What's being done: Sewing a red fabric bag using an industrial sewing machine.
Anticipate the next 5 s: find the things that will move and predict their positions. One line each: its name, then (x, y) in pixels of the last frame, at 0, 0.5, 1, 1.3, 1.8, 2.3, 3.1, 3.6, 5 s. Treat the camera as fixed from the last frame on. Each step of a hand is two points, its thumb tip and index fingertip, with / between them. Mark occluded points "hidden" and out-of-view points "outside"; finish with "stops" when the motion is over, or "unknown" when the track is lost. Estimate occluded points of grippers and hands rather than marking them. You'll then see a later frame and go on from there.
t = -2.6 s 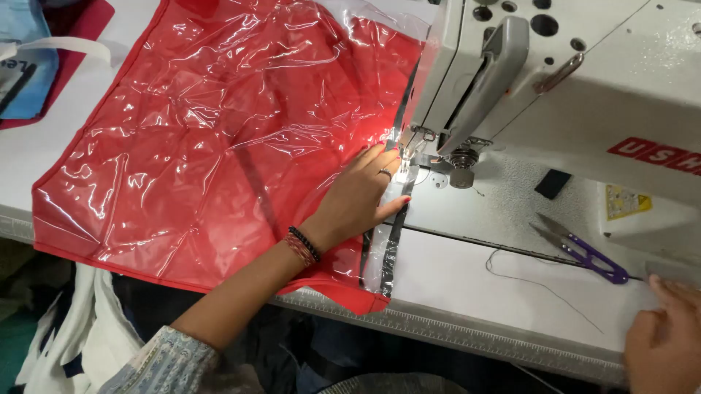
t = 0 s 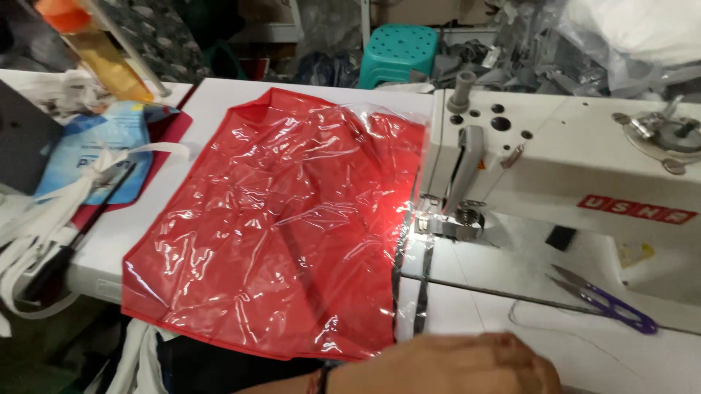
purple thread snips: (606, 301) (606, 301) (606, 301) (580, 294) (577, 304) outside outside outside hidden
left hand: (492, 373)/(503, 351) (459, 331)/(459, 330) (453, 294)/(455, 294) (456, 303)/(457, 300) (453, 305)/(451, 302) (466, 320)/(470, 315) (467, 328)/(464, 324) (469, 331)/(464, 327) (470, 337)/(469, 334)

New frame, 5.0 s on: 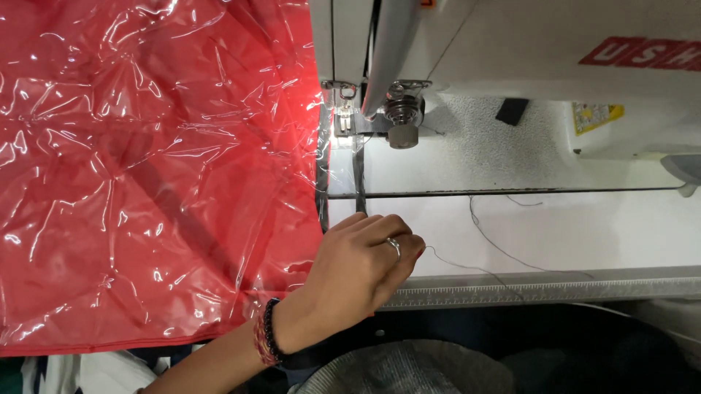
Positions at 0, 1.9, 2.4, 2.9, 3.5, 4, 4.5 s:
purple thread snips: hidden hidden (463, 349) (456, 340) (613, 325) (526, 118) (526, 118)
left hand: (416, 259)/(414, 255) (421, 303)/(424, 292) (423, 330)/(435, 292) (425, 317)/(431, 287) (385, 291)/(395, 264) (301, 138)/(298, 136) (246, 129)/(243, 130)

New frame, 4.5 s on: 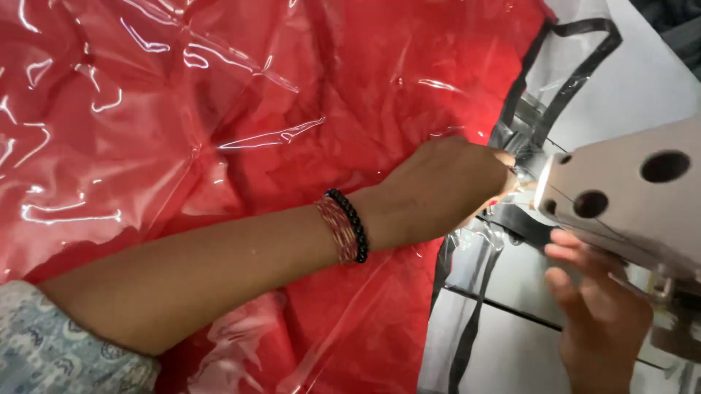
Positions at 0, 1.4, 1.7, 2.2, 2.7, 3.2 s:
red fabric bag with clear plastic panel: (230, 153) (230, 153) (230, 153) (230, 153) (230, 153) (351, 83)
left hand: (472, 192)/(471, 192) (448, 169)/(454, 174) (457, 176)/(460, 181) (506, 232)/(490, 223) (547, 264)/(522, 217) (543, 288)/(553, 226)
right hand: (549, 283)/(555, 262) (460, 181)/(475, 159) (466, 183)/(479, 163) (544, 294)/(546, 288) outside outside

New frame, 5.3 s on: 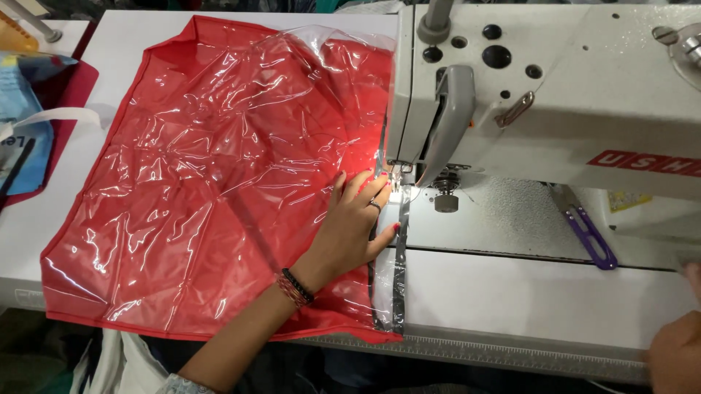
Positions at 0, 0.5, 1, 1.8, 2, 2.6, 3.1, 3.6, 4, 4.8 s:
red fabric bag with clear plastic panel: (235, 181) (235, 181) (231, 179) (229, 178) (228, 178) (219, 183) (198, 221) (194, 231) (195, 227) (199, 218)
purple thread snips: (584, 227) (584, 227) (584, 227) (584, 227) (584, 227) (584, 227) (455, 245) (411, 213) (399, 218) (389, 216)
left hand: (395, 229)/(388, 188) (397, 229)/(388, 188) (395, 226)/(387, 183) (393, 230)/(384, 188) (388, 223)/(378, 183) (389, 229)/(374, 173) (361, 251)/(342, 195) (350, 181)/(357, 174) (353, 169)/(366, 166) (349, 168)/(359, 165)

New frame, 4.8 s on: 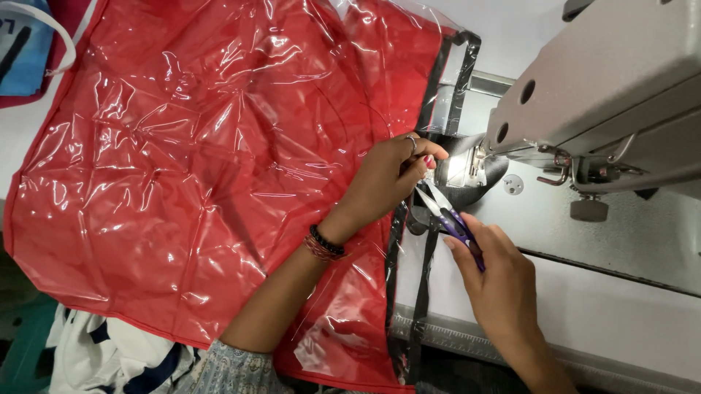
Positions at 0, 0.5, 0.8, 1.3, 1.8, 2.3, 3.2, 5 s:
red fabric bag with clear plastic panel: (230, 181) (238, 189) (254, 193) (260, 200) (263, 198) (252, 204) (260, 193) outside
purple thread snips: (450, 219) (543, 286) (488, 243) (475, 231) (464, 223) (551, 264) (510, 240) (688, 301)
left hand: (426, 161)/(438, 158) (464, 233)/(446, 194) (426, 189)/(429, 181) (423, 187)/(429, 182) (422, 194)/(427, 185) (438, 232)/(466, 207) (454, 211)/(465, 201) unknown
right hand: (451, 241)/(463, 214) (541, 300)/(546, 277) (476, 258)/(496, 224) (463, 240)/(479, 212) (457, 231)/(464, 209) (542, 276)/(549, 246) (495, 266)/(486, 189) outside

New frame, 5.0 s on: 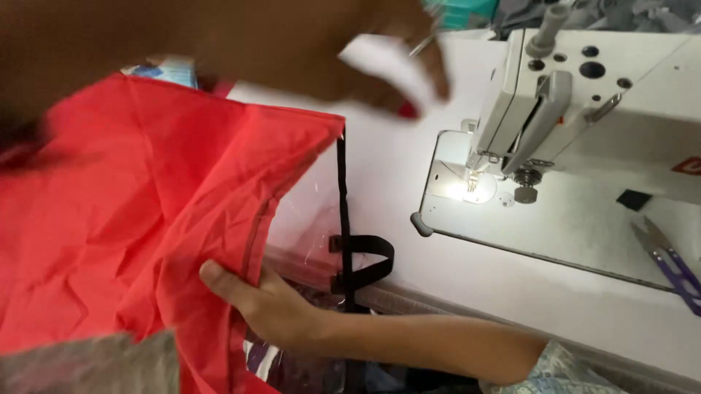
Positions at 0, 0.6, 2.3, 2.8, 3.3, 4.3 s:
red fabric bag with clear plastic panel: (153, 230) (236, 221) (304, 207) (304, 203) (309, 201) (313, 207)
small black fabric piece: (633, 199) (633, 199) hidden (591, 223) (483, 308) (420, 390)
right hand: (204, 272)/(191, 275) (360, 312)/(363, 268) unknown

